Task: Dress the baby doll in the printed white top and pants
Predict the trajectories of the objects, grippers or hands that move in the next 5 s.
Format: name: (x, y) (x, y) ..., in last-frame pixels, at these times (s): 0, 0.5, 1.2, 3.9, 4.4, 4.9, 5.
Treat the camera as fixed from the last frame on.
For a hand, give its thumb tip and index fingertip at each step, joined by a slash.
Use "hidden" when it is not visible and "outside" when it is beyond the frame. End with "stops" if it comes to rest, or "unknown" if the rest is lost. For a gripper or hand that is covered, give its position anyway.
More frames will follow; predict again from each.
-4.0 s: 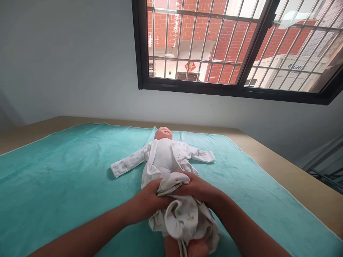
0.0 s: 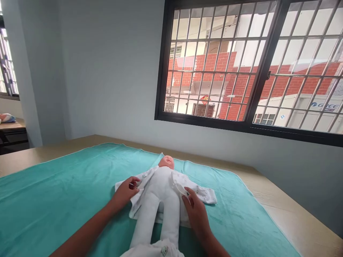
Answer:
printed white baby pants: (154, 251) (154, 251) (152, 242) (142, 232) (165, 231) (155, 230) (155, 230)
printed white baby top: (167, 189) (162, 191) (155, 183) stops
left hand: (138, 189)/(139, 182) (139, 193)/(139, 196) (151, 245)/(151, 254) (144, 240)/(137, 231) (151, 230)/(152, 234) (143, 223)/(142, 226) (143, 223)/(142, 226)
right hand: (185, 195)/(185, 190) (210, 198)/(208, 193) (156, 244)/outside (163, 252)/(167, 253) (172, 213)/(170, 229) (162, 239)/(164, 227) (161, 240)/(164, 225)

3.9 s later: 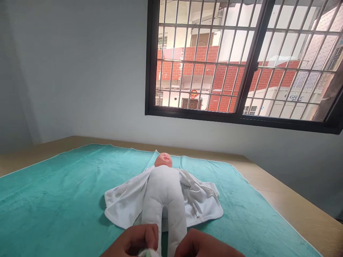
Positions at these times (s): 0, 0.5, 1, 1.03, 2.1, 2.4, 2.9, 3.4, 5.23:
printed white baby pants: (149, 253) (178, 246) (166, 248) (166, 248) (163, 239) (165, 241) (166, 228) (164, 221) (164, 207)
baby doll: (164, 187) (164, 187) (164, 187) (164, 187) (164, 187) (164, 187) (164, 187) (164, 187) (163, 174)
left hand: outside/(143, 254) (162, 252)/(163, 252) (151, 246)/(148, 246) (151, 246)/(148, 246) (138, 228)/(146, 211) (144, 222)/(149, 209) (146, 195)/(145, 195) (149, 187)/(151, 189) (151, 185)/(147, 191)
right hand: outside (184, 222)/(183, 241) outside/(176, 241) outside/(175, 238) (188, 221)/(191, 219) (182, 222)/(186, 220) (186, 191)/(187, 190) (182, 189)/(180, 181) (179, 181)/(182, 191)

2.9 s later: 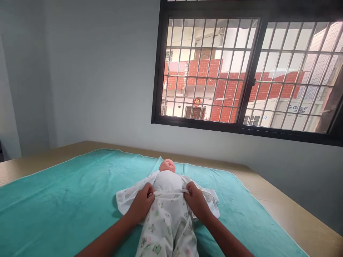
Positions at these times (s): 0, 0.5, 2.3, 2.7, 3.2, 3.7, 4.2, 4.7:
printed white baby pants: (169, 225) (167, 219) (167, 206) (167, 208) (167, 210) (167, 211) (169, 211) (172, 211)
baby doll: (168, 186) (168, 186) (167, 177) (167, 177) (167, 179) (168, 180) stops
left hand: (153, 195)/(152, 194) (155, 188)/(156, 190) (157, 187)/(153, 192) unknown
right hand: (187, 194)/(188, 192) (184, 192)/(182, 185) (181, 185)/(184, 194) (181, 188)/(183, 194) (184, 201)/(184, 197) (187, 202)/(186, 197) (188, 200)/(190, 195) (189, 198)/(190, 193)

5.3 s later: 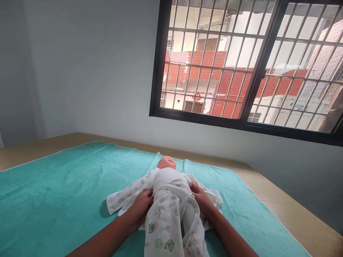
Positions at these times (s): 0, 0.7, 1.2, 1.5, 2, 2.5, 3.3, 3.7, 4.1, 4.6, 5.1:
printed white baby pants: (173, 218) (173, 219) (171, 220) (171, 222) (169, 223) (167, 223) (167, 214) (166, 213) (168, 216) stops
left hand: (162, 203)/(163, 194) (155, 191)/(156, 191) (155, 188)/(157, 187) (154, 182)/(156, 187) (156, 183)/(153, 190) (155, 182)/(152, 190) (151, 179)/(147, 187) (145, 177)/(143, 185) (150, 183)/(148, 190) (148, 182)/(148, 186) (148, 182)/(150, 181)
right hand: (185, 192)/(190, 192) (190, 192)/(189, 190) (186, 189)/(188, 189) (187, 188)/(189, 188) (182, 186)/(185, 187) (181, 185)/(180, 189) (179, 173)/(180, 179) (186, 173)/(186, 179) (180, 177)/(182, 182) (178, 174)/(176, 175) (178, 175)/(178, 176)

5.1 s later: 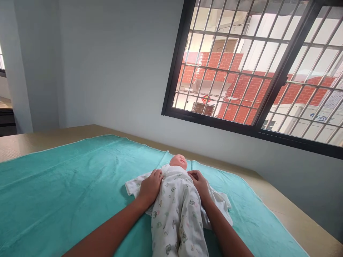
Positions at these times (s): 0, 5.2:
left hand: (161, 177)/(163, 176) (168, 180)/(173, 178)
right hand: (190, 174)/(189, 176) (188, 189)/(188, 195)

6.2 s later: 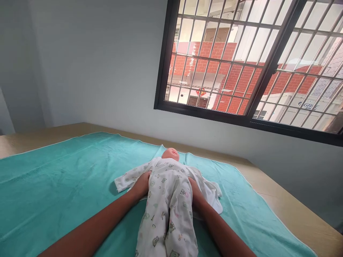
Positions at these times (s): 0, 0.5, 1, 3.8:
printed white baby pants: (169, 207) (170, 204) (168, 199) (165, 224)
left hand: (158, 179)/(159, 181) (156, 168)/(158, 169) (153, 167)/(153, 171) outside
right hand: (180, 182)/(179, 182) (188, 169)/(185, 170) (171, 160)/(174, 162) outside

